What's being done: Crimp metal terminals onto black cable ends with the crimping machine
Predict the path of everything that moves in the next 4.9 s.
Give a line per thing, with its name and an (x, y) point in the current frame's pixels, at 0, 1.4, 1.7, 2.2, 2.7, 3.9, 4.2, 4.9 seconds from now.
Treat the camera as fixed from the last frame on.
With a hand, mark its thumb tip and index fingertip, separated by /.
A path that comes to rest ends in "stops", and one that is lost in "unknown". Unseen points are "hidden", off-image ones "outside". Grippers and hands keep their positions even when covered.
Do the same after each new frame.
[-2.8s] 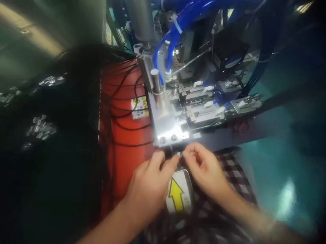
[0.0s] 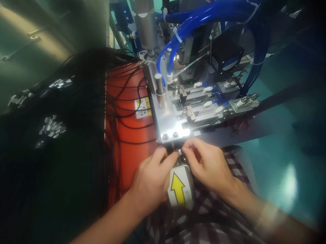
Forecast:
black cable with stripped end: (172, 153) (177, 168) (177, 166) (172, 173) (171, 168) (170, 169) (169, 171) (167, 173)
left hand: (168, 164)/(177, 154) (169, 162)/(178, 158) (164, 164)/(176, 157) (148, 170)/(160, 161) (152, 166)/(161, 159) (154, 168)/(162, 160) (153, 173)/(161, 159) (152, 182)/(158, 159)

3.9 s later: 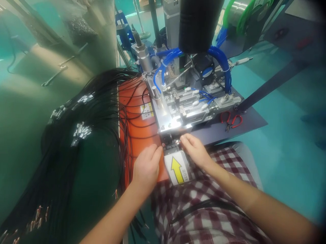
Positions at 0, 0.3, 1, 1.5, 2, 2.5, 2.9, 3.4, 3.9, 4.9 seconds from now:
black cable with stripped end: (165, 146) (165, 147) (163, 148) (158, 151) (158, 151) (154, 149) stops
left hand: (157, 153)/(163, 148) (156, 157)/(162, 147) (156, 164)/(160, 148) (148, 166)/(144, 153) (148, 166)/(144, 153) (148, 166)/(143, 153) (148, 166)/(146, 152) (147, 166)/(144, 153) (147, 167)/(144, 153) (139, 151)/(142, 138)
right hand: (182, 137)/(184, 147) (181, 138)/(183, 145) (180, 138)/(184, 145) (181, 139)/(184, 146) (185, 136)/(182, 145) (187, 137)/(191, 146) (196, 144)/(201, 155) (201, 159)/(208, 169) (201, 172)/(209, 180) unknown

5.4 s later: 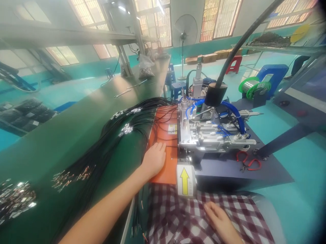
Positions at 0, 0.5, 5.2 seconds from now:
left hand: (164, 152)/(166, 144) (164, 152)/(166, 145) (137, 116)/(139, 119)

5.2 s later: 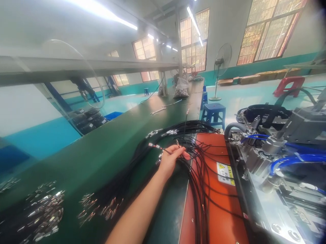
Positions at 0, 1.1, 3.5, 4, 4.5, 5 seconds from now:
bundle of black cables with metal connectors: (179, 157) (175, 157) (191, 171) (194, 180) (194, 183) (203, 193)

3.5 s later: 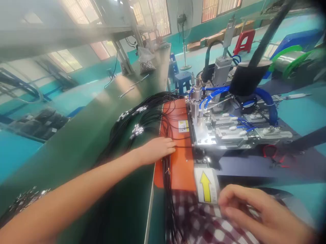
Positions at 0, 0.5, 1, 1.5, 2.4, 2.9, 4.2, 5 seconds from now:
bundle of black cables with metal connectors: (152, 133) (155, 138) (154, 139) (159, 142) (159, 138) (160, 137) (152, 132) (152, 132)
black cable with stripped end: hidden hidden hidden hidden hidden hidden (179, 200) (205, 167)
left hand: (170, 152)/(174, 156) (163, 143)/(164, 147) (153, 139)/(159, 141) (159, 144)/(163, 142) (153, 113)/(151, 110) (153, 105)/(153, 102) (173, 192)/(170, 201) (215, 172)/(216, 168)
right hand: (223, 207)/(222, 212) (233, 223)/(233, 231) (157, 149)/(160, 143) (170, 151)/(170, 157) (167, 143)/(165, 136) (162, 137)/(158, 132) (220, 211)/(210, 211) (217, 169)/(215, 171)

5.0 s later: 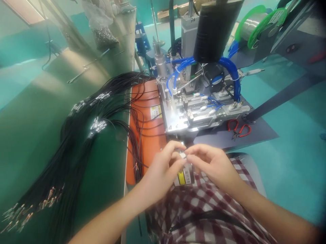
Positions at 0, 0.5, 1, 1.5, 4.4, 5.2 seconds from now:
black cable with stripped end: (176, 156) (174, 151) (173, 152) (173, 151) (164, 161) (164, 158)
left hand: (185, 159)/(187, 154) (180, 150)/(181, 154) (181, 152)/(178, 158) (180, 149)/(175, 155) (173, 159)/(168, 164) (170, 159)/(166, 161)
right hand: (188, 156)/(186, 157) (183, 147)/(182, 151) (188, 148)/(183, 146) (187, 157)/(178, 150) (226, 188)/(222, 185) (169, 157)/(169, 158)

